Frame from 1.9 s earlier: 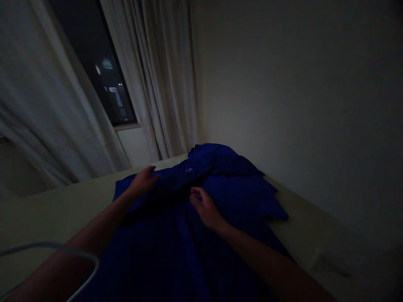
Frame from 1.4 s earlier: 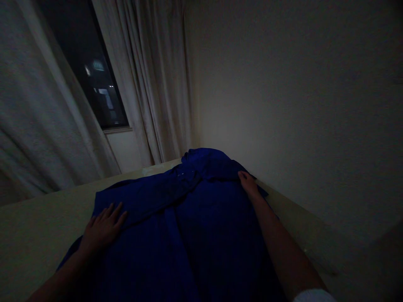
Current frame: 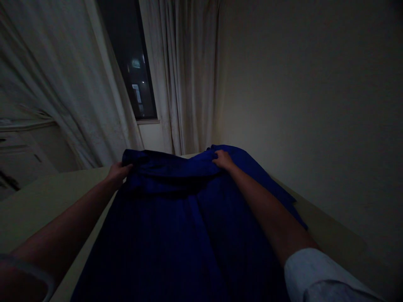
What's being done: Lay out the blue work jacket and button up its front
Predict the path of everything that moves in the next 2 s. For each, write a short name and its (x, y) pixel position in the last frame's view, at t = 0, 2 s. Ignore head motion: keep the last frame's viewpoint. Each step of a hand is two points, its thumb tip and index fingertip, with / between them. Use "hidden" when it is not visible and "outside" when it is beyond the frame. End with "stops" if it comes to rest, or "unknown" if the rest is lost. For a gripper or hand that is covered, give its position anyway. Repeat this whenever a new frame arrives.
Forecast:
blue work jacket with neon stripes: (186, 222) (166, 203)
right hand: (212, 161)/(213, 155) (209, 186)/(214, 175)

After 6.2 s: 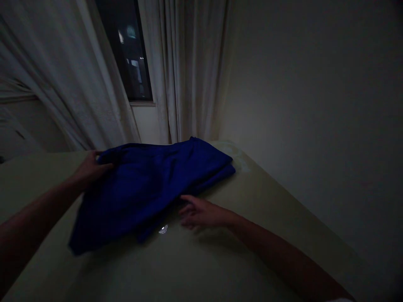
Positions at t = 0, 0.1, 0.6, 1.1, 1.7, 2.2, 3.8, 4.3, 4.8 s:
blue work jacket with neon stripes: hidden hidden hidden hidden hidden (169, 203) (157, 224) (152, 238) (191, 231)
blue work trousers: (151, 186) (132, 188) (98, 180) (51, 172) (47, 175) (39, 182) stops
left hand: (120, 160)/(109, 154) (113, 156)/(92, 145) (139, 194)/(147, 179) (110, 181)/(108, 167) (118, 166)/(118, 171) (176, 186)/(178, 178) unknown
right hand: (186, 210)/(185, 189) (188, 193)/(189, 176) (176, 167)/(179, 159) (142, 175)/(150, 161) (193, 194)/(192, 187) (237, 169)/(213, 175) (215, 209)/(219, 174) (220, 194)/(215, 188) (271, 193)/(260, 191)

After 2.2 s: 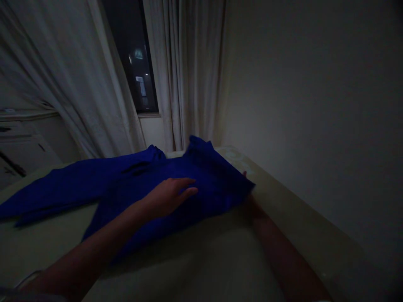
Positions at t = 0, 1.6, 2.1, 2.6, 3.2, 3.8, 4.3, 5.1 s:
blue work jacket with neon stripes: (183, 201) (172, 221) (171, 230) (204, 225) (198, 211) (209, 210) (198, 210) (201, 204)
right hand: (241, 170)/(219, 177) (223, 206)/(225, 174) (227, 191)/(222, 187) (272, 187)/(262, 188) (223, 146)/(219, 145) (264, 176)/(264, 174) (261, 177)/(263, 175) (261, 178)/(260, 179)

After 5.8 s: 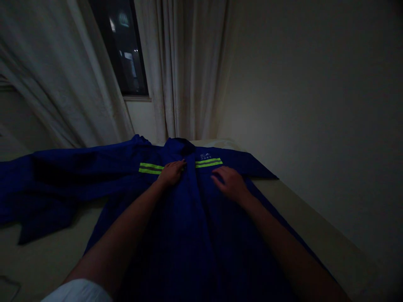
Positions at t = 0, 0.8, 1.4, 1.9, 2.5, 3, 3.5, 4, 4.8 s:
blue work jacket with neon stripes: (195, 214) (189, 220) (190, 222) (193, 219) (191, 220) (190, 219) (191, 220) (200, 234) (193, 250)
left hand: (179, 170)/(186, 163) (178, 171)/(184, 158) (179, 170)/(185, 162) (179, 171)/(186, 164) (179, 171)/(185, 163) (179, 171)/(187, 165) (186, 171)/(187, 165) (189, 175)/(197, 165) outside/(244, 301)
right hand: (213, 176)/(213, 172) (185, 168)/(188, 168) (186, 168)/(187, 167) (193, 167)/(189, 166) (185, 170)/(188, 167) (187, 167)/(186, 166) (217, 265)/(219, 267) unknown

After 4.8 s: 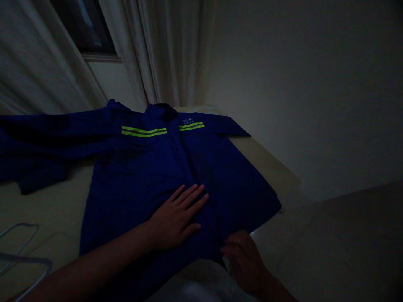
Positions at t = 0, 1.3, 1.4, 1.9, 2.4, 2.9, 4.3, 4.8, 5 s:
blue work jacket with neon stripes: (176, 180) (176, 181) (175, 180) (176, 182) (176, 184) (176, 184) (172, 185) (173, 189) (173, 190)
left hand: (199, 226)/(210, 200) (208, 258)/(218, 239) (207, 255)/(216, 238) (205, 255)/(209, 249) (204, 248)/(209, 241) (199, 240)/(206, 230) (168, 278)/(184, 258) (191, 291)/(204, 268) (195, 294)/(207, 273)
right hand: (231, 250)/(223, 252) (223, 252)/(218, 245) (223, 254)/(218, 241) (220, 254)/(213, 236) (220, 250)/(215, 249) (223, 249)/(223, 253) (190, 258)/(187, 262) (209, 262)/(208, 261) (211, 257)/(212, 259)

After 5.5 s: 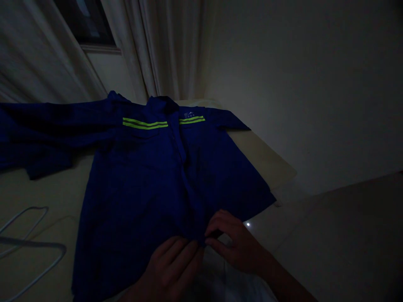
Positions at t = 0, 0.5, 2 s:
left hand: (192, 264)/(203, 251) (191, 262)/(203, 251) (201, 261)/(209, 251)
right hand: (205, 242)/(205, 236) (209, 237)/(201, 239) (202, 234)/(206, 230)

